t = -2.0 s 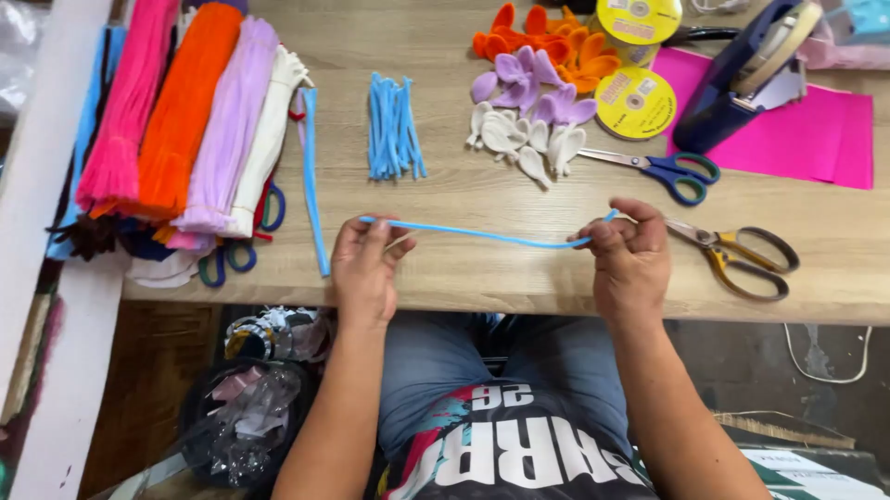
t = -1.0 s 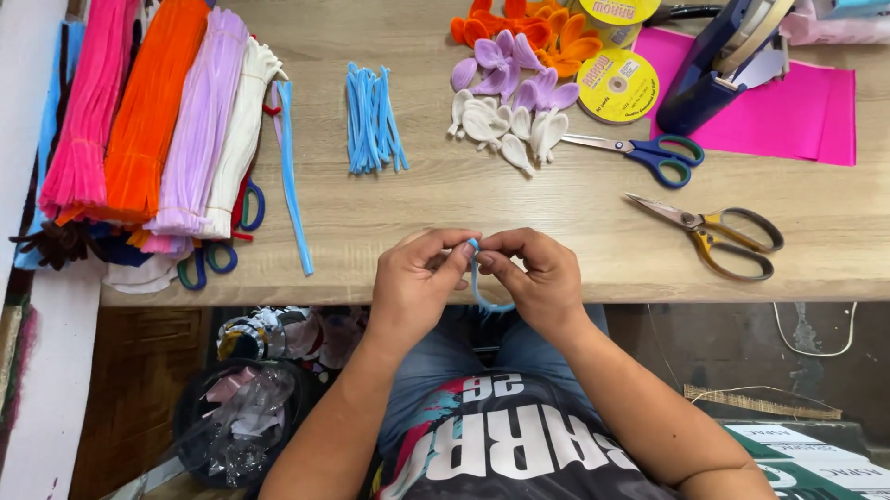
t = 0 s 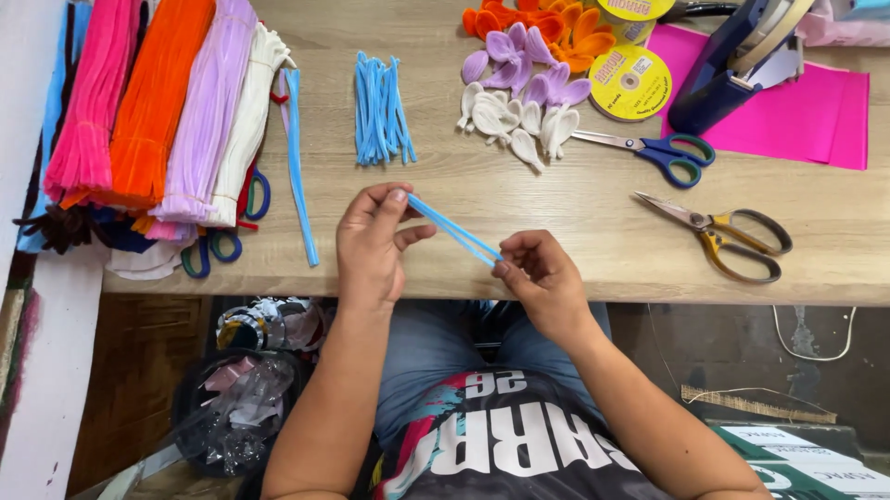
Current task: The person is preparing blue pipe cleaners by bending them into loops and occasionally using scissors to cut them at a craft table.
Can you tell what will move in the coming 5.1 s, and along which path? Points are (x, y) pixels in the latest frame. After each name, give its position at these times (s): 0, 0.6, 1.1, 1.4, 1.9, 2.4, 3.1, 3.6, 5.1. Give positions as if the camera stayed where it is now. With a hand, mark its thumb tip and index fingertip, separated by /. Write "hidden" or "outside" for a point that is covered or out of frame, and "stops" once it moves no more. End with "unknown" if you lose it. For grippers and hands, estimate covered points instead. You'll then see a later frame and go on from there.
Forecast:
yellow-handled scissors: (712, 229) (712, 229) (712, 229) (712, 229) (703, 231) (511, 300) (496, 270) (584, 249) (706, 219)
blue pipe cleaner: (455, 231) (462, 223) (462, 256) (490, 265) (422, 221) (448, 231) (469, 232) (361, 109) hidden
left hand: (401, 192)/(405, 187) (399, 199)/(403, 196) (394, 207)/(384, 191) (490, 272)/(491, 287) (414, 208)/(439, 207) (449, 223)/(465, 226) (469, 232)/(483, 237) (355, 87)/(364, 81) (274, 177)/(273, 179)
right hand: (498, 265)/(504, 244) (512, 249)/(519, 236) (518, 253)/(521, 246) (524, 268)/(519, 255) (725, 264)/(736, 234) (540, 336)/(502, 321) (524, 292)/(486, 290) (570, 266)/(574, 268) (585, 249)/(584, 231)

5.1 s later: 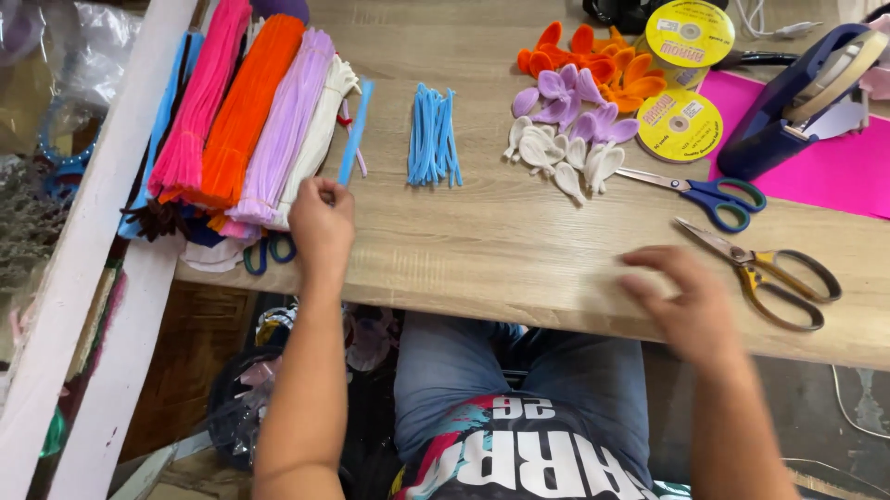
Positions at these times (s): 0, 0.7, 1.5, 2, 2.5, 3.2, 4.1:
blue pipe cleaner: (343, 178) (498, 233) (536, 230) (543, 245) (529, 265) (512, 323) (489, 238)
left hand: (336, 189)/(334, 190) (477, 262)/(475, 255) (495, 279)/(497, 273) (444, 281)/(454, 287) (422, 237)/(419, 237) (494, 248)/(495, 236) (433, 199)/(434, 199)
right hand: (625, 281)/(624, 262) (487, 247)/(492, 252) (527, 233)/(527, 228) (611, 220)/(606, 207) (616, 226)/(613, 215) (515, 268)/(511, 255) (542, 269)/(540, 259)

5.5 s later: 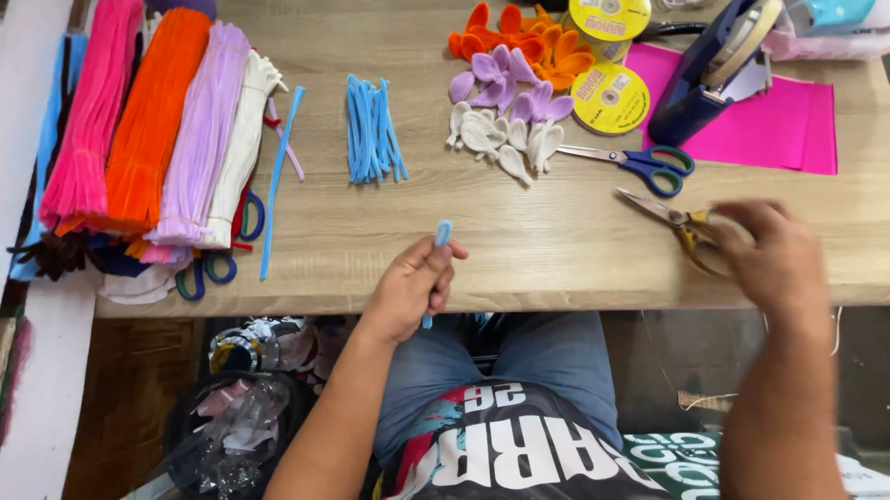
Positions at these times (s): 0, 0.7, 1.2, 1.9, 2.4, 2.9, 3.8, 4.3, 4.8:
yellow-handled scissors: (688, 224) (531, 303) (495, 294) (577, 236) (703, 243) (709, 237) stops
blue pipe cleaner: (437, 271) (435, 249) (453, 245) (408, 218) hidden hidden hidden hidden hidden
blue pipe cleaner: (275, 182) (275, 182) (275, 182) (275, 182) (278, 183) (281, 184) (267, 159) (296, 166) (513, 242)
left hand: (446, 248)/(462, 260) (418, 223)/(448, 243) (440, 236)/(465, 263) (394, 197)/(419, 202) (319, 104)/(315, 95) (272, 199)/(276, 199) (271, 190)/(276, 194) (299, 197)/(308, 189) (436, 280)/(446, 286)
right hand: (714, 224)/(716, 209) (561, 337)/(535, 293) (532, 321)/(485, 307) (584, 266)/(583, 248) (714, 271)/(729, 251) (725, 234)/(732, 213) (492, 288)/(487, 278) (484, 279)/(481, 262) (558, 230)/(534, 224)

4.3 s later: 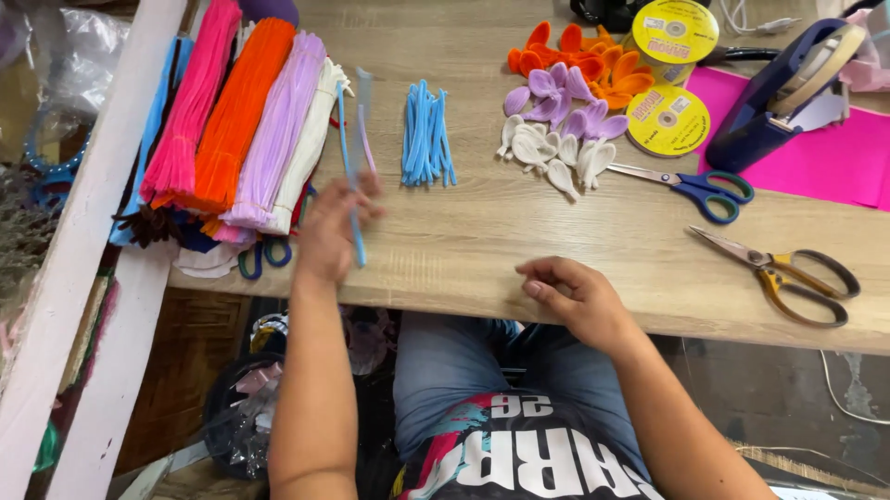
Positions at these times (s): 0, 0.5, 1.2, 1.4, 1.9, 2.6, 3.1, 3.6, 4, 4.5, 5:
yellow-handled scissors: (769, 265) (769, 265) (769, 265) (769, 265) (769, 265) (769, 265) (769, 265) (769, 265) (769, 265) (764, 272) (555, 320)
blue pipe cleaner: (362, 164) (558, 253) (534, 310) (547, 313) (543, 309) (514, 249) (516, 239) (504, 251) (531, 281) (479, 248) (501, 254)
left hand: (357, 194)/(367, 187) (476, 285)/(485, 292) (478, 259)/(475, 234) (509, 255)/(518, 249) (518, 257)/(529, 250) (461, 212)/(470, 214) (452, 212)/(459, 209) (442, 220)/(441, 210) (525, 282)/(533, 295) (472, 230)/(496, 233) (496, 241)/(514, 251)
right hand: (524, 288)/(522, 272) (605, 247)/(580, 239) (570, 271)/(575, 253) (537, 281)/(541, 272) (538, 280)/(536, 275) (558, 278)/(559, 260) (558, 268)/(567, 252) (563, 270)/(562, 259) (633, 279)/(643, 240) (777, 306)/(789, 296) (578, 348)/(533, 345)

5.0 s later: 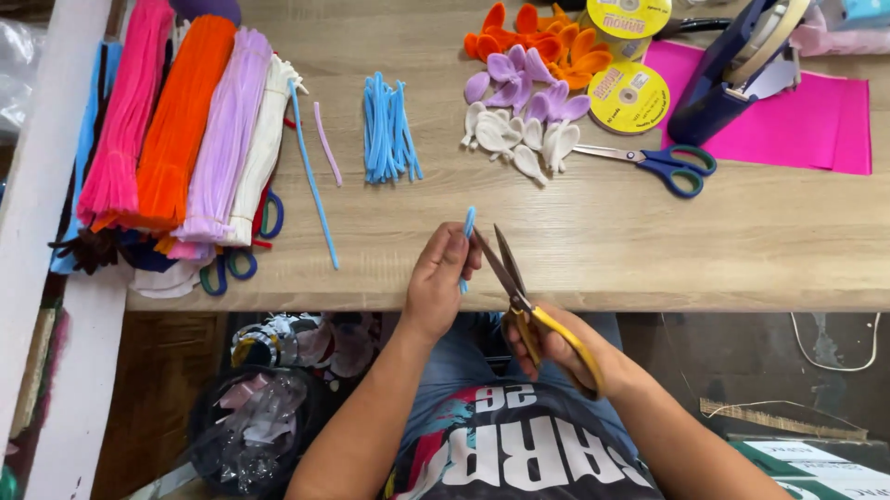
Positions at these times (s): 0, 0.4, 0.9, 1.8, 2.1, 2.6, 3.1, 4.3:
yellow-handled scissors: (526, 311) (524, 288) (609, 261) (785, 234) stops
blue pipe cleaner: (466, 249) (489, 253) (388, 222) hidden hidden hidden hidden hidden
blue pipe cleaner: (309, 175) (309, 175) (309, 175) (305, 180) (328, 174) (533, 275) (489, 248) (509, 342)
left hand: (463, 234)/(483, 242) (483, 254)/(502, 268) (378, 194)/(405, 201) (311, 216)/(303, 200) (322, 214)/(323, 202) (477, 307)/(482, 300) (383, 262)/(382, 252) (487, 260)/(490, 246)
right hand: (552, 336)/(509, 335) (553, 309)/(507, 315) (591, 276)/(594, 282) (789, 257)/(811, 232) (727, 246)/(722, 230) (583, 246)/(562, 242) (627, 231)/(611, 221) (498, 267)/(513, 253)

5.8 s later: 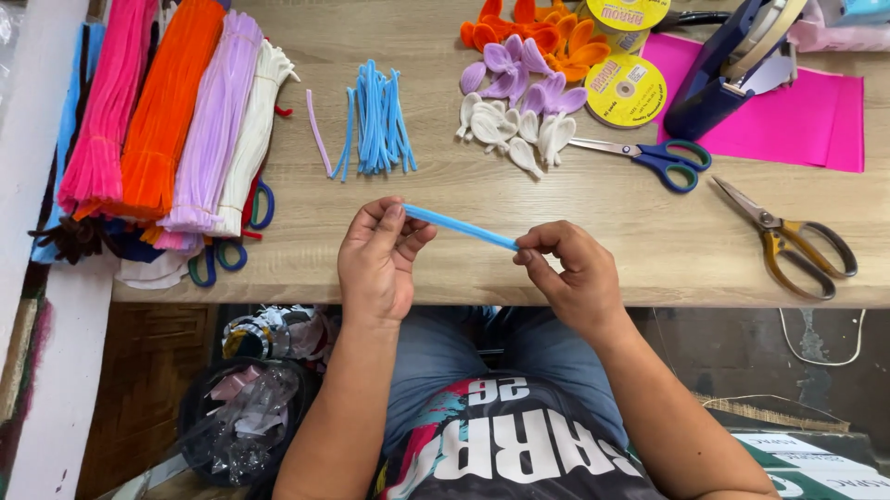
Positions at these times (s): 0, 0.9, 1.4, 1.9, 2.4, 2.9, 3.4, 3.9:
yellow-handled scissors: (780, 231) (780, 229) (761, 237) (509, 315) (510, 293) (725, 249) (755, 246) (767, 250)
blue pipe cleaner: (460, 228) (447, 264) (437, 244) (451, 248) (475, 252) (381, 200) (333, 123) (342, 143)
left hand: (397, 209)/(396, 205) (437, 231)/(470, 256) (413, 214)/(447, 243) (436, 231)/(466, 261) (462, 238)/(478, 268) (381, 186)/(395, 173) (324, 106)/(335, 100) (342, 122)/(342, 121)
right hand: (523, 253)/(521, 244) (782, 247)/(811, 230) (765, 268)/(763, 261) (541, 346)/(501, 344) (537, 319)/(502, 325) (741, 273)/(754, 252) (774, 257)/(788, 238) (667, 242)/(668, 227)

